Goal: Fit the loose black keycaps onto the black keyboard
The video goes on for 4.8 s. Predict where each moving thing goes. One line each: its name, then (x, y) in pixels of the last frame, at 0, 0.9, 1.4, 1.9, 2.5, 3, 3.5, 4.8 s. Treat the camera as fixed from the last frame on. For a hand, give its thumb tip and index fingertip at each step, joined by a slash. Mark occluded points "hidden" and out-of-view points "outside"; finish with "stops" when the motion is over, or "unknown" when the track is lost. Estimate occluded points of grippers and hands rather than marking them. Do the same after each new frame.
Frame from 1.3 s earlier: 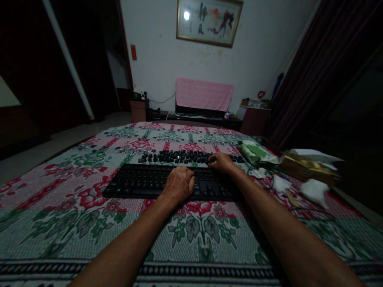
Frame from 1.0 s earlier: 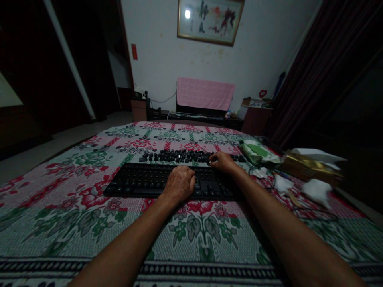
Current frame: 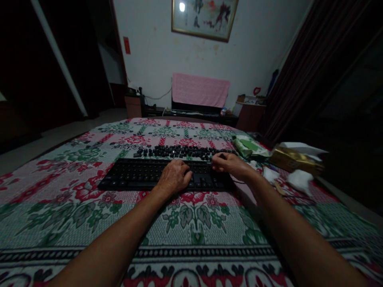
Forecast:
black keycap: (213, 160) (216, 167) (213, 168) (215, 166) (215, 166) (208, 165) (202, 166) (198, 166)
left hand: (191, 172)/(189, 172) (190, 172)/(189, 172) (190, 172)/(189, 172) (191, 172)/(189, 172) (191, 172)/(189, 172) (191, 172)/(189, 172) (197, 176)/(196, 168) (189, 172)/(194, 161)
right hand: (212, 158)/(212, 161) (216, 165)/(216, 174) (214, 169)/(214, 176) (209, 167)/(213, 176) (216, 167)/(215, 174) (207, 162)/(207, 169) (202, 160)/(201, 166) (206, 164)/(199, 163)

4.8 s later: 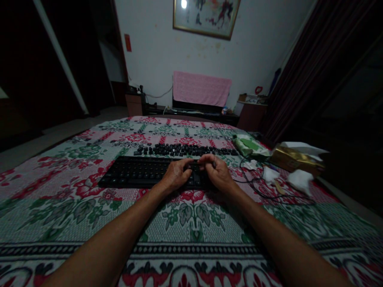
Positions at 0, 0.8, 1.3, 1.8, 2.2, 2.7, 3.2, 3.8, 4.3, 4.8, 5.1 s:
black keycap: hidden hidden hidden (199, 154) (200, 152) (217, 148) (208, 165) (205, 170) stops
left hand: (189, 170)/(194, 160) (190, 169)/(194, 159) (182, 166)/(187, 161) (182, 166)/(187, 161) (183, 166)/(187, 161) (184, 168)/(187, 164) stops
right hand: (206, 163)/(199, 161) (199, 172)/(193, 167) (204, 156)/(202, 153) (200, 157)/(198, 154) (201, 153)/(200, 151) (218, 141)/(212, 148) (210, 169)/(208, 166) (208, 173)/(204, 172) (205, 174)/(200, 174) (206, 174)/(202, 173) (206, 173)/(203, 173)

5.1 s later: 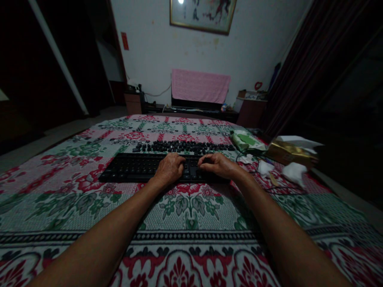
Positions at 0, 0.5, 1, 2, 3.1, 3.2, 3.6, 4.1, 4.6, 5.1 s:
black keycap: (199, 165) (196, 162) (193, 163) (200, 159) (193, 157) (191, 158) (191, 157) (190, 161) (188, 162) (192, 166)
left hand: (182, 163)/(184, 161) (181, 163)/(184, 161) (181, 163)/(184, 161) (182, 163)/(184, 161) (191, 170)/(189, 166) (190, 169)/(188, 166) (188, 167)/(185, 167) (188, 166)/(186, 166) (189, 167)/(185, 166) (198, 172)/(188, 170)
right hand: (201, 167)/(199, 167) (197, 162)/(197, 166) (194, 165)/(193, 167) (199, 158)/(199, 164) (195, 154)/(193, 159) (194, 154)/(192, 160) (193, 155)/(191, 156) (194, 161)/(191, 161) (191, 164)/(187, 162) (195, 169)/(192, 168)

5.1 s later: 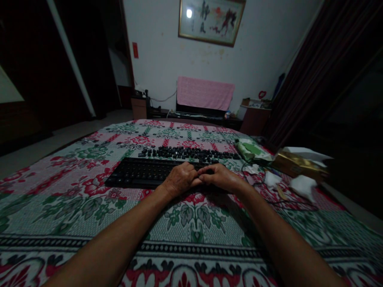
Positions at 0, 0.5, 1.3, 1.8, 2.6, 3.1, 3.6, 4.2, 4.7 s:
black keycap: hidden hidden hidden (196, 158) (208, 157) hidden hidden hidden hidden
left hand: (204, 181)/(193, 178) (205, 183)/(195, 178) (187, 162)/(184, 168) (187, 161)/(184, 168) (189, 166)/(186, 170) (185, 182)/(183, 174) (183, 185)/(181, 175) (181, 190)/(177, 175) (177, 190)/(177, 176)
right hand: (201, 178)/(198, 177) (201, 178)/(198, 176) (199, 158)/(198, 154) (198, 160)/(195, 156) (210, 157)/(206, 157) (213, 178)/(212, 176) (216, 183)/(214, 181) stops

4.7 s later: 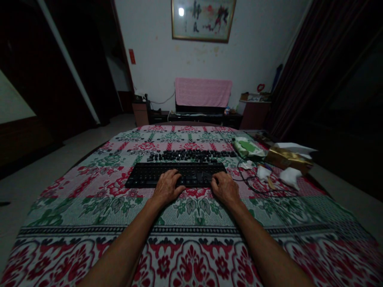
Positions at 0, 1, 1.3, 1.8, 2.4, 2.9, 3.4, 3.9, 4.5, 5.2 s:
black keycap: hidden hidden hidden hidden hidden (205, 164) (201, 167) (200, 167) (197, 166) (195, 172)
left hand: (183, 187)/(181, 176) (189, 187)/(188, 176) stops
right hand: (215, 179)/(214, 179) (220, 178)/(219, 178) (220, 178)/(219, 179) (221, 177)/(221, 178) (228, 162)/(221, 162) (206, 162)/(204, 164) (202, 167)/(200, 166) (201, 167)/(199, 167) (198, 167)/(195, 166) (196, 174)/(195, 172)

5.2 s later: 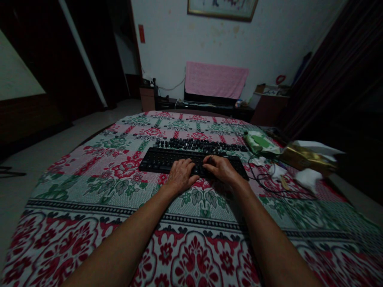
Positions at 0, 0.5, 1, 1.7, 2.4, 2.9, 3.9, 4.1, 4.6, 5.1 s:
left hand: (197, 177)/(196, 166) (197, 177)/(196, 166) (197, 177)/(196, 165) (198, 176)/(199, 163) (200, 173)/(198, 164) (197, 170)/(196, 167) (194, 165)/(193, 158) (190, 165)/(191, 157) stops
right hand: (205, 165)/(203, 163) (207, 162)/(205, 160) (208, 159)/(207, 158) (202, 160)/(201, 159) (206, 156)/(204, 156) (206, 157)/(202, 156) (204, 163)/(201, 159) (207, 152)/(204, 148) (202, 150)/(198, 149) (202, 151)/(199, 148)

